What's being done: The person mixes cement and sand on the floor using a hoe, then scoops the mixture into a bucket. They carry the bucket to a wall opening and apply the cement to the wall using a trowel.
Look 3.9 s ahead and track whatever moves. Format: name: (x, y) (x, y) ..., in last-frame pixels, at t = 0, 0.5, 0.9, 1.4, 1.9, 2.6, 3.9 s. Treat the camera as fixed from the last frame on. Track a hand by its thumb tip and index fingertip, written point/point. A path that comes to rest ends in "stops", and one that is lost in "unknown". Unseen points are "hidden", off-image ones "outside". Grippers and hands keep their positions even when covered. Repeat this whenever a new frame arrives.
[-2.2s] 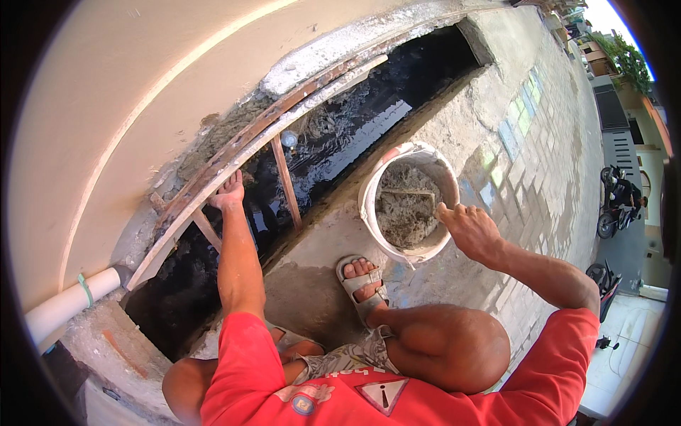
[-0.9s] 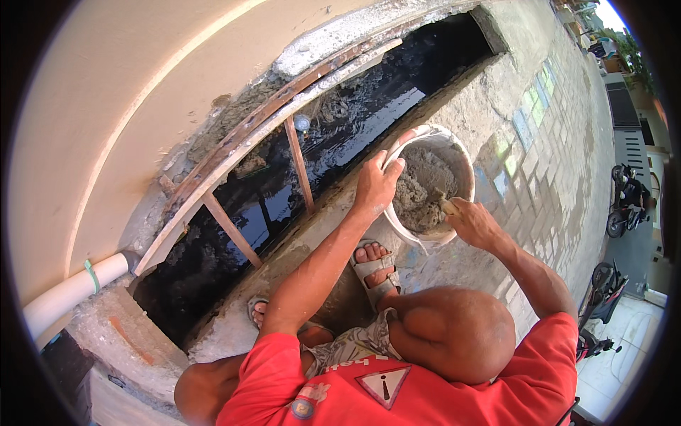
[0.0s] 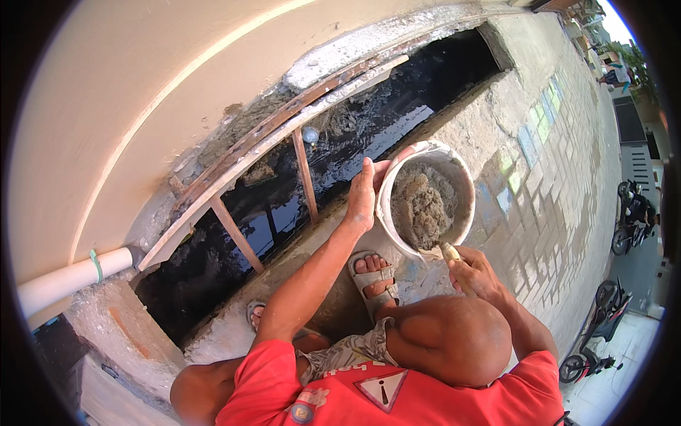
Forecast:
trowel with wooden handle: (436, 232) (409, 196) (243, 143) (206, 143) (200, 148) (219, 145) (220, 140)
left hand: (364, 160)/(389, 164) (264, 180)/(272, 176) (243, 187)/(251, 171) (236, 181)/(244, 166) stops
right hand: (451, 262)/(448, 265) (458, 235)/(449, 213) (278, 138)/(284, 132) (206, 126)/(228, 118) (210, 130)/(228, 125) (252, 134)/(257, 114) (258, 141)/(236, 133)

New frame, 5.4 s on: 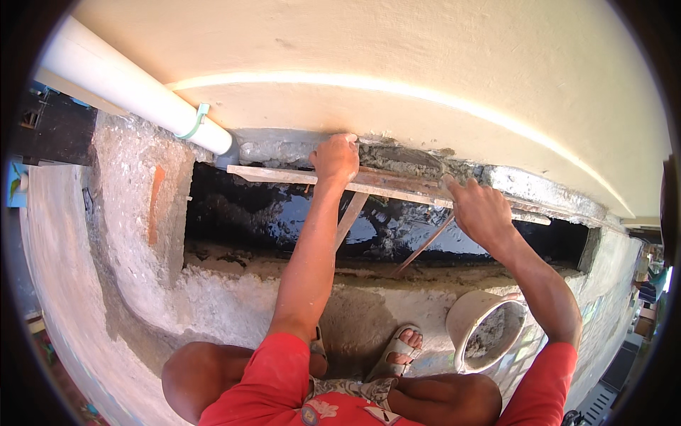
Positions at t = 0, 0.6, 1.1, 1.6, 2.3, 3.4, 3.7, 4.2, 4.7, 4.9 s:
trowel with wooden handle: (432, 168) (436, 160) (425, 163) (439, 158) (480, 177) (508, 357) (478, 357) (465, 354) (476, 352) (486, 363)
white mortar bucket: (485, 330) (485, 330) (485, 330) (485, 330) (485, 330) (491, 355) (498, 360) (504, 355) (503, 338) (502, 339)
left hand: (350, 144)/(352, 141) (349, 143)/(341, 133) (359, 143)/(351, 134) (359, 145)/(350, 136) (406, 161)/(408, 141) (490, 341)/(507, 330) (491, 349)/(512, 336) (494, 335)/(511, 320) (502, 296)/(501, 292) (505, 289)/(505, 293)
right hand: (465, 200)/(453, 182) (471, 193)/(458, 174) (463, 186)/(456, 177) (481, 189)/(469, 171) (508, 221)/(501, 199) (494, 384)/(501, 377) (471, 372)/(473, 365) (464, 368)/(460, 362) (481, 378)/(473, 380) (486, 392)/(483, 389)

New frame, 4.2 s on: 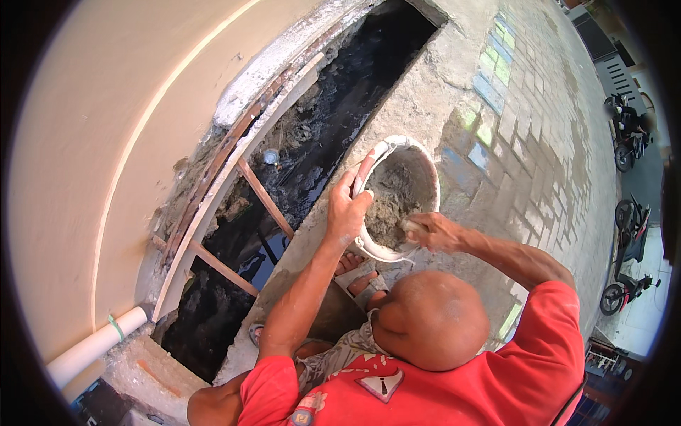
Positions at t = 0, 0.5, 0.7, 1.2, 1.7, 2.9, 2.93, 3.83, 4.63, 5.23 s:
trowel with wooden handle: (399, 222) (395, 214) (421, 208) (364, 179) (193, 169) (186, 146) (188, 154) (193, 138) (185, 156) (204, 148)
white mortar bucket: (394, 199) (365, 192) (364, 195) (372, 196) (364, 195) (366, 197) (365, 197) (360, 199) stops
left hand: (370, 193)/(372, 161) (324, 166)/(338, 155) (323, 157)/(345, 150) (331, 161)/(337, 153) (347, 166)/(352, 159) (350, 164)/(356, 159) (349, 165)/(355, 160) (229, 170)/(217, 185) (218, 182)/(204, 187) (192, 207)/(183, 206)
right hand: (411, 235)/(410, 229) (429, 226)/(433, 232) (455, 230)/(455, 226) (424, 190)/(414, 169) (207, 147)/(220, 142) (227, 133)/(209, 129) (226, 142)/(208, 137) (232, 125)/(214, 122) (223, 146)/(204, 141) (233, 134)/(216, 135)

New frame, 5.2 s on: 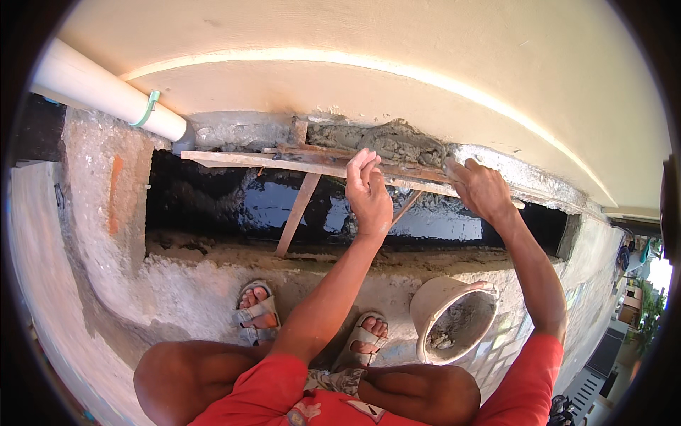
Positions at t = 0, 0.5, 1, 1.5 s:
trowel with wooden handle: (436, 155) (442, 151) (440, 152) (455, 166)
left hand: (375, 168)/(365, 151) (359, 164)/(356, 146) (372, 147)/(371, 134) (379, 163)/(373, 147)
right hand: (465, 188)/(456, 167) (469, 176)/(459, 156) (462, 173)/(452, 152) (480, 191)/(472, 170)

